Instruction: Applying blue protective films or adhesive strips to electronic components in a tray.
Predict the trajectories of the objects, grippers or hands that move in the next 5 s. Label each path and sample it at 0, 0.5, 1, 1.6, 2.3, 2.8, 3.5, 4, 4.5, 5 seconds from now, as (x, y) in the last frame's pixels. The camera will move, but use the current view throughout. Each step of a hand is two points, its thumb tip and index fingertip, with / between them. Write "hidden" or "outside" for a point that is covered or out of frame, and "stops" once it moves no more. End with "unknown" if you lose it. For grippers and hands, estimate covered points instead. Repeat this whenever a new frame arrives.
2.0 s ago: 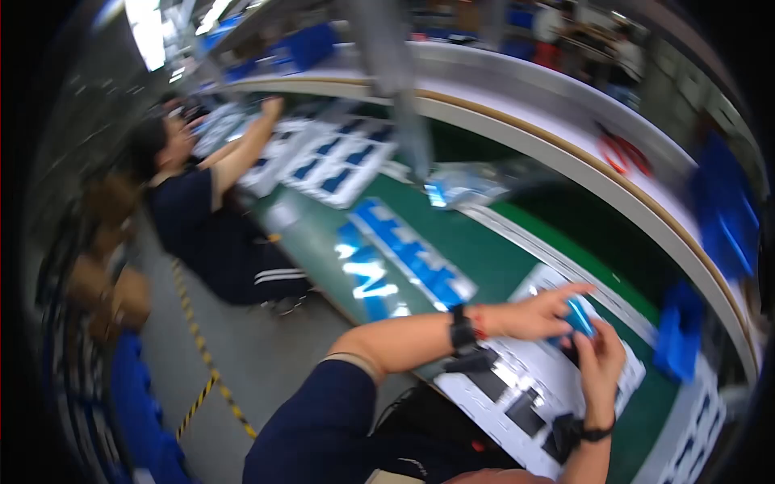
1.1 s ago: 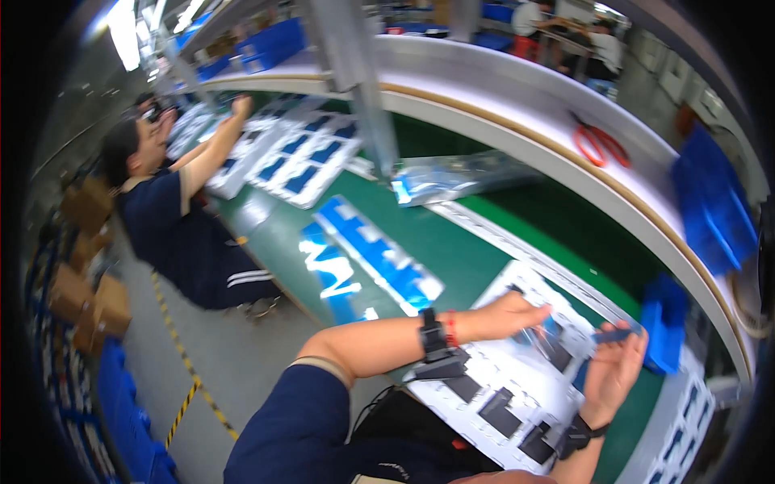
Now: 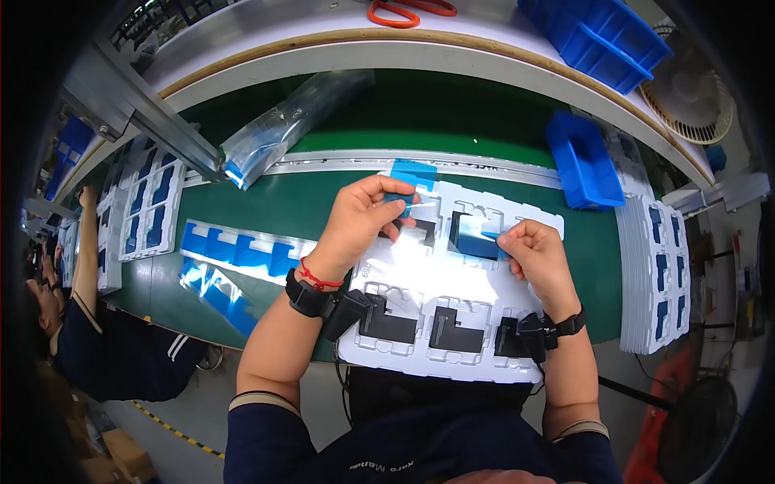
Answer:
blue protective film piece: (480, 235) (473, 237) (472, 237) (471, 238) (468, 238) (456, 241) stops
blue protective film piece: (412, 177) (406, 179) (413, 184) (416, 187) (419, 190) (413, 184) (427, 187) (427, 221) (487, 157) (413, 205)
clear backing strip: (401, 208) (393, 209) (398, 211) (403, 214) (407, 218) (400, 219) (411, 206) (415, 221) (385, 167) (367, 254)
left hand: (402, 203)/(410, 190) (382, 201)/(392, 186) (393, 206)/(401, 194) (396, 211)/(406, 198) (399, 212)/(407, 200) (404, 206)/(412, 188) (427, 221)/(421, 176) (418, 233)/(440, 184) (358, 178)/(361, 167) (399, 203)/(411, 205)
right hand: (501, 237)/(507, 245) (492, 240)/(497, 245) (493, 241)/(497, 245) (493, 241)/(496, 246) (489, 244)/(496, 246) (521, 274)/(539, 235) (424, 242)/(427, 219) (440, 225)/(438, 219) (516, 169)/(510, 173) (434, 233)/(430, 212)

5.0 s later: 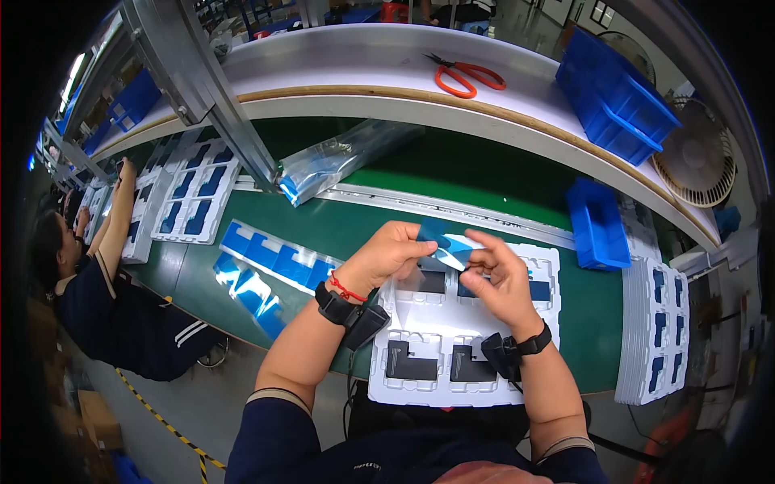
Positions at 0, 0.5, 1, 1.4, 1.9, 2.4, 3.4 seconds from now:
blue protective film piece: (447, 248) (442, 253) (414, 274) stops
clear backing strip: (400, 284) (361, 270) hidden hidden hidden hidden hidden
left hand: (435, 244)/(444, 248) (404, 250)/(415, 244) (389, 257)/(407, 241) (391, 259)/(409, 242) (392, 268)/(411, 264) (395, 270)/(414, 263) (389, 267)/(410, 253)
right hand: (463, 274)/(462, 255) (477, 257)/(482, 261) (447, 273)/(453, 278) stops

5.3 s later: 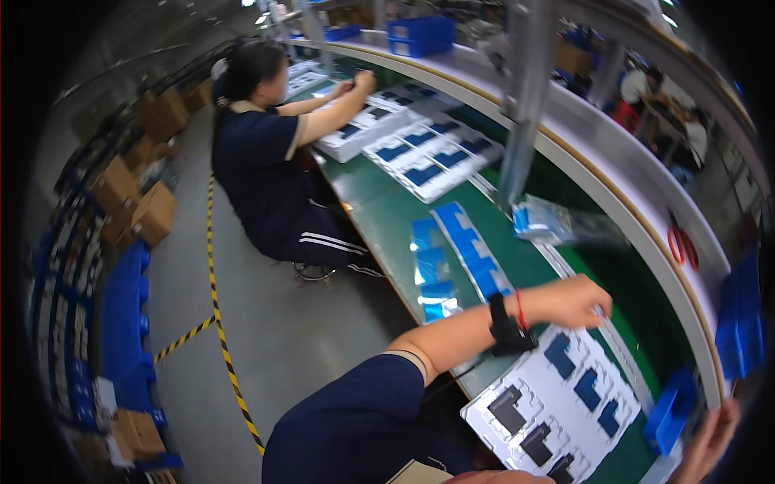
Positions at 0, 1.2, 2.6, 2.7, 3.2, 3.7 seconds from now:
clear strip with blue films: (432, 269) (432, 269) (455, 283) (460, 282) (537, 401) (557, 434)
left hand: (595, 327)/(601, 320) (440, 335)/(442, 299) (451, 284)/(448, 272) (450, 270)/(446, 259) (536, 425)/(548, 412) (534, 452)/(544, 442)
right hand: (704, 412)/(727, 390) outside outside outside outside (534, 464)/(552, 455)

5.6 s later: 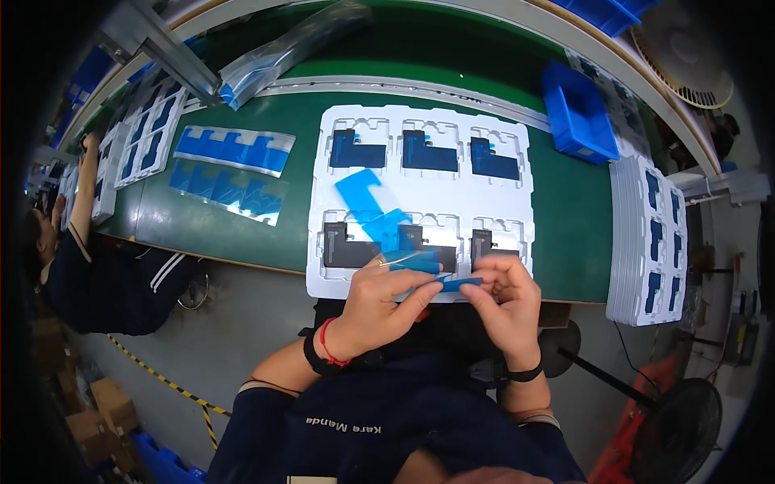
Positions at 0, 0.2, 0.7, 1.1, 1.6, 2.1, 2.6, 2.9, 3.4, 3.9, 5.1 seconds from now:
clear strip with blue films: (387, 230) (382, 226) (373, 225) (374, 224) (372, 220) (371, 219) (370, 213) (405, 218) (435, 256) (369, 217) (347, 218)
blue protective film piece: (455, 284) (466, 276) (495, 255) (494, 255) (494, 255) (492, 256) (485, 246) stops
blue protective film piece: (409, 260) (405, 248) (398, 254) (397, 255) (399, 253) (398, 253) (392, 252) (416, 268) (432, 291) (512, 271) (429, 255)
blue protective film piece: (386, 227) (381, 226) (369, 223) (370, 223) (368, 214) (367, 212) (362, 201) (405, 216) (435, 259) (373, 224) (351, 227)
left hand: (436, 294)/(436, 282) (426, 283)/(429, 273) (402, 266)/(408, 238) (404, 266)/(410, 240) (404, 268)/(410, 243) (403, 267)/(410, 242) (400, 265)/(389, 220) (424, 281)/(413, 220) (439, 299)/(441, 284) (397, 271)/(388, 245) (353, 255)/(360, 240)
right hand: (463, 289)/(478, 262) (497, 276)/(506, 278) (518, 261)/(526, 265) (517, 261)/(524, 264) (517, 261)/(524, 264) (514, 260)/(520, 266) (523, 260)/(535, 240) (465, 283)/(478, 245) (453, 294)/(454, 280) (505, 269)/(534, 239) (455, 260)/(463, 267)

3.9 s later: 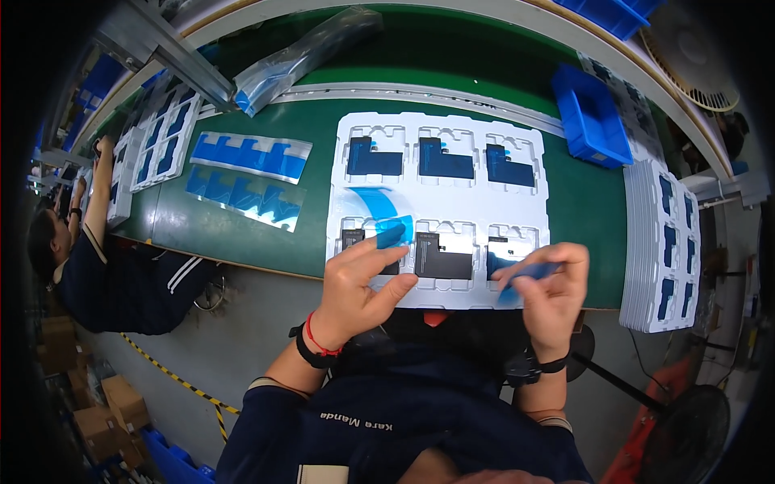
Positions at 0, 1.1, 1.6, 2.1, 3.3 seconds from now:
clear strip with blue films: (387, 225) (366, 226) stops
blue protective film piece: (528, 280) (445, 262) stops
blue protective film piece: (392, 232) (370, 235) stops
left hand: (415, 279)/(406, 253) (372, 262)/(379, 248) (377, 261)/(383, 248) (377, 261)/(383, 248) (376, 261)/(364, 220)
right hand: (521, 278)/(549, 248) (472, 267)/(480, 274) (473, 268)/(479, 276) (470, 270)/(475, 276) (478, 263)/(480, 255)

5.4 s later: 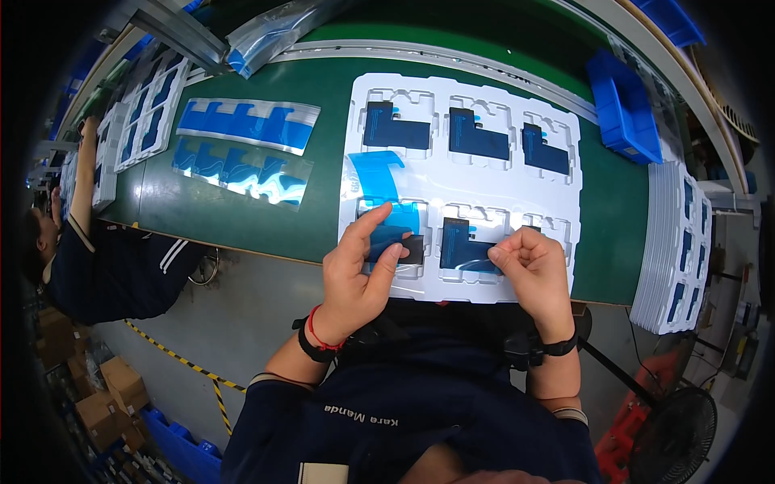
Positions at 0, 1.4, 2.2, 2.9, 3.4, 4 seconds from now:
clear strip with blue films: (387, 208) (426, 266) (415, 257) (164, 250) (322, 212) (322, 214)
blue protective film piece: (391, 226) (439, 282) (437, 282) (425, 242) (393, 240) (392, 243)
left hand: (395, 249)/(387, 206) (434, 297)/(433, 292) (429, 284)/(427, 257) (152, 241)/(131, 233) (351, 222)/(345, 199) (353, 222)/(347, 198)
right hand: (492, 251)/(498, 258) (462, 293)/(466, 282) (449, 277)/(459, 227) (461, 243)/(467, 249) (418, 243)/(425, 247) (418, 244)/(426, 249)

